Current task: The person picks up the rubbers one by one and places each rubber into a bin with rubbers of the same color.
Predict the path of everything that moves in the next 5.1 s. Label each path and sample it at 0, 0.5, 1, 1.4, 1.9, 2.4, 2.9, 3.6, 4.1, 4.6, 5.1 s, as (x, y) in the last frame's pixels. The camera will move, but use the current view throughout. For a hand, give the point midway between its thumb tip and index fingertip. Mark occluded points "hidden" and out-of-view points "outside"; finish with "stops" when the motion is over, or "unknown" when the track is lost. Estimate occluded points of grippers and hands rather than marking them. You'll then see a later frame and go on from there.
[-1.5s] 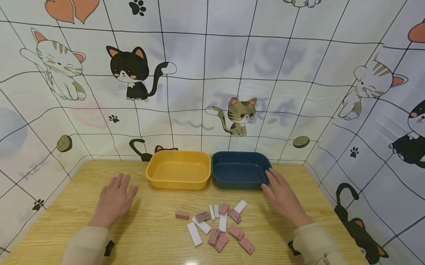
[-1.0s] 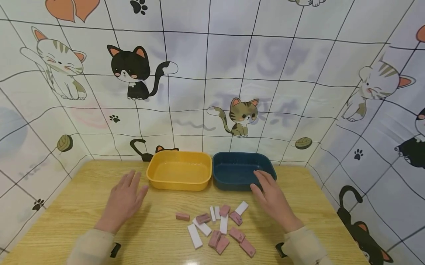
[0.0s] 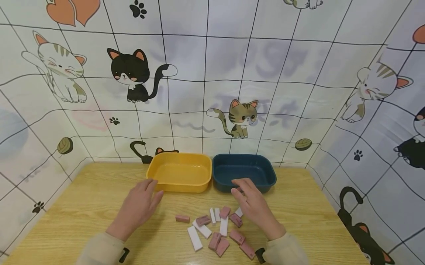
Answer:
pink rubber: (183, 219) (183, 219) (183, 219) (183, 219) (183, 219) (183, 219) (184, 219) (184, 219) (184, 214) (188, 205) (194, 186)
left hand: (161, 187) (171, 194) (178, 204) (181, 209) (185, 214) (185, 220) (185, 221) (185, 221) (184, 217) (185, 207) (194, 188)
right hand: (234, 186) (227, 192) (220, 201) (215, 209) (209, 216) (204, 223) (201, 226) (200, 225) (203, 219) (211, 211) (217, 203)

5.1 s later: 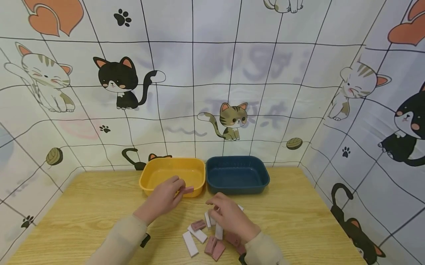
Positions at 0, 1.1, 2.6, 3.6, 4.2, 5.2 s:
left hand: (187, 193) (193, 186) (196, 183) (196, 195) (194, 208) (204, 226)
right hand: (210, 207) (210, 201) (209, 200) (212, 202) (214, 207) (214, 216)

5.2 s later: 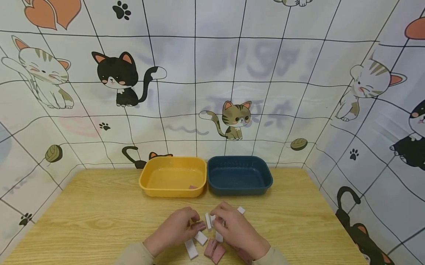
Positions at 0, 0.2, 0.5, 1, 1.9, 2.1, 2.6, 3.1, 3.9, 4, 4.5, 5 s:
pink rubber: (199, 226) (199, 226) (199, 226) (197, 224) (193, 208) (192, 203) (188, 196) (185, 189) (186, 181) stops
left hand: (204, 229) (204, 229) (203, 228) (200, 226) (197, 209) (195, 206) (191, 198) (187, 192) (189, 183) stops
right hand: (215, 218) (213, 220) (213, 220) (213, 219) (211, 215) (211, 214) (212, 209) (210, 205) stops

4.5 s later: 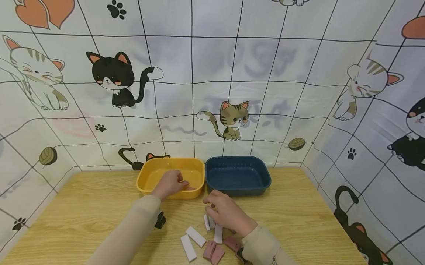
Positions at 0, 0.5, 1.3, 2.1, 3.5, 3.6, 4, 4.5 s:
left hand: (187, 184) (186, 185) (189, 182) (198, 205) (211, 245) (212, 247) (215, 249) (215, 253)
right hand: (208, 206) (208, 206) (210, 207) (217, 207) (223, 219) stops

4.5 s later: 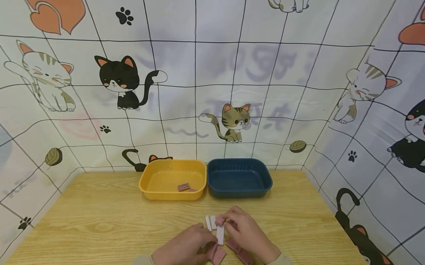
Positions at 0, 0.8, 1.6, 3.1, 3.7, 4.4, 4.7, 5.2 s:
pink rubber: (212, 251) (208, 251) (204, 246) (186, 203) (177, 190) (174, 181) stops
left hand: (217, 253) (214, 251) (206, 245) (188, 203) (180, 189) (178, 180) stops
right hand: (225, 222) (222, 222) (220, 223) (218, 217) (215, 212) (213, 208) stops

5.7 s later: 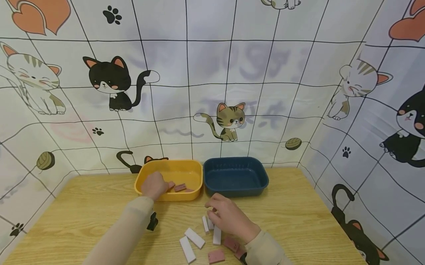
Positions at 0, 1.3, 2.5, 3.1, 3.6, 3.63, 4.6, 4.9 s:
left hand: (170, 186) (179, 188) (194, 202) (208, 213) (217, 218) stops
right hand: (209, 210) (215, 208) (226, 212) (231, 215) (231, 218) stops

